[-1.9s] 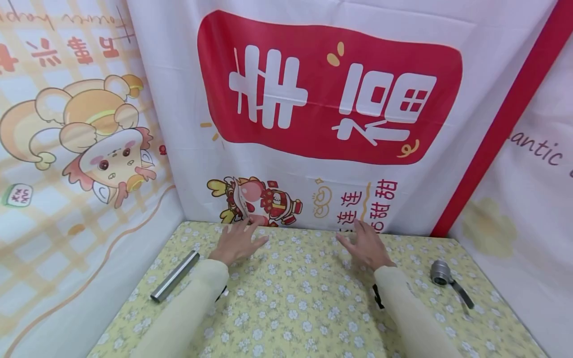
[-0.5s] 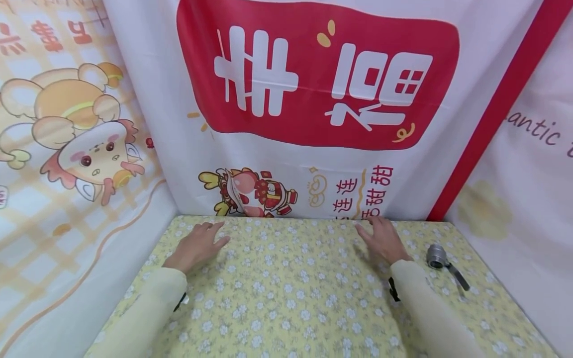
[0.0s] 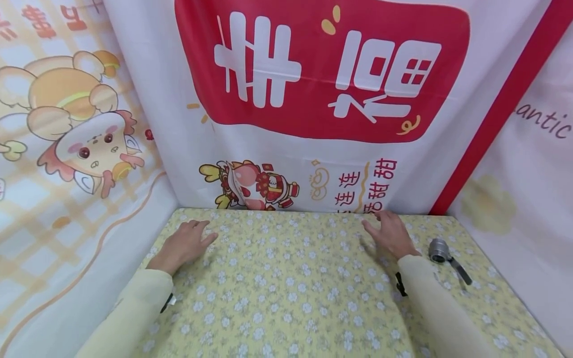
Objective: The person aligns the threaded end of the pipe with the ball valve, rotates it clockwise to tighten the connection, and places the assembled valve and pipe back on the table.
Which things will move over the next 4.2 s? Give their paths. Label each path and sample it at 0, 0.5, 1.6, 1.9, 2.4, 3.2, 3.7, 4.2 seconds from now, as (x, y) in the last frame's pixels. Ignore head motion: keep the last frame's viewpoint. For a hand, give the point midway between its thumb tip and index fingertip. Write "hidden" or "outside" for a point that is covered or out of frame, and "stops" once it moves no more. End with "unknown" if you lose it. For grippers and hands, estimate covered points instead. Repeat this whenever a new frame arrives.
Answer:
left hand: (209, 227) (196, 232) (171, 254) (171, 262) stops
right hand: (363, 219) (376, 223) (398, 229) (407, 231) (418, 235) (431, 245) (433, 249) (435, 248)

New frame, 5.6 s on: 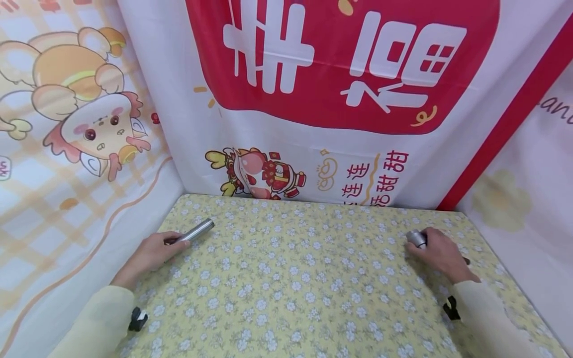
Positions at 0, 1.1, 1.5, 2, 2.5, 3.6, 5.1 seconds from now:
steel threaded pipe: (188, 236) (200, 242) (206, 243) (217, 244) (226, 246) (240, 250) (259, 256)
metal ball valve with lever: (419, 241) (393, 245) (388, 248) (384, 252) (377, 256) (365, 252) (355, 255)
left hand: (183, 239) (194, 241) (201, 241) (211, 241) (220, 242) (233, 246) (251, 252)
right hand: (409, 243) (381, 246) (375, 249) (370, 253) (363, 257) (349, 249) (341, 251)

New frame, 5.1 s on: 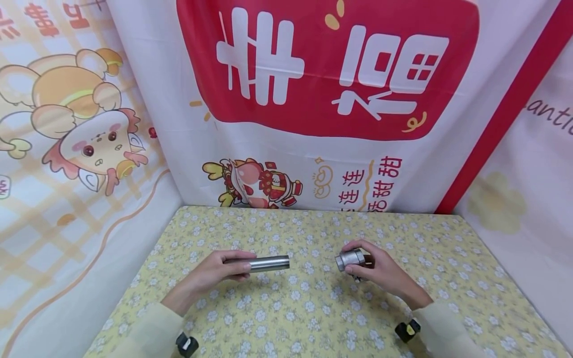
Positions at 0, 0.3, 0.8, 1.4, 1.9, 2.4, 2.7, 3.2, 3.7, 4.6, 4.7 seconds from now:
steel threaded pipe: (257, 265) (260, 264) (264, 264) (272, 263) (278, 264) (282, 264) (284, 264) (286, 266) (288, 268) (290, 262) (290, 262)
metal ball valve with lever: (352, 261) (349, 262) (347, 261) (347, 260) (345, 261) (342, 263) (342, 265) (338, 267) (336, 268) (337, 263) (337, 263)
left hand: (249, 261) (251, 262) (256, 261) (264, 260) (270, 259) (274, 259) (276, 261) (276, 262) (278, 263) (282, 259) (283, 259)
right hand: (339, 257) (338, 258) (337, 257) (338, 255) (336, 257) (333, 259) (332, 260) (328, 263) (326, 265) (327, 260) (326, 259)

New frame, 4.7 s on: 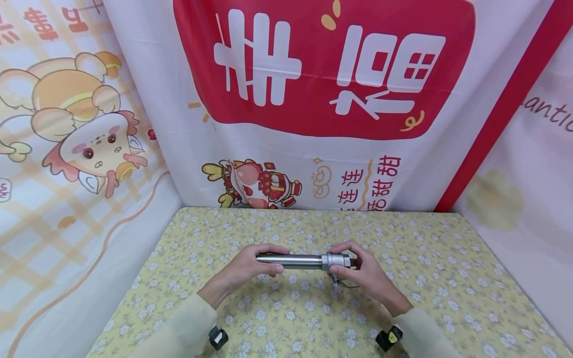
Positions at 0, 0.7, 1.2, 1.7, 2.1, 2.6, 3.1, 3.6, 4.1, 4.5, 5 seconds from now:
steel threaded pipe: (289, 262) (288, 257) (286, 255) (288, 255) (288, 254) (287, 253) (286, 251) stops
metal ball valve with lever: (336, 263) (336, 259) (333, 258) (336, 257) (336, 256) (334, 255) (333, 253) (331, 252) stops
left hand: (282, 259) (279, 248) (277, 250) (277, 250) (278, 247) stops
right hand: (325, 258) (326, 256) (324, 254) (326, 252) (327, 252) (325, 250) (324, 249) (322, 247) stops

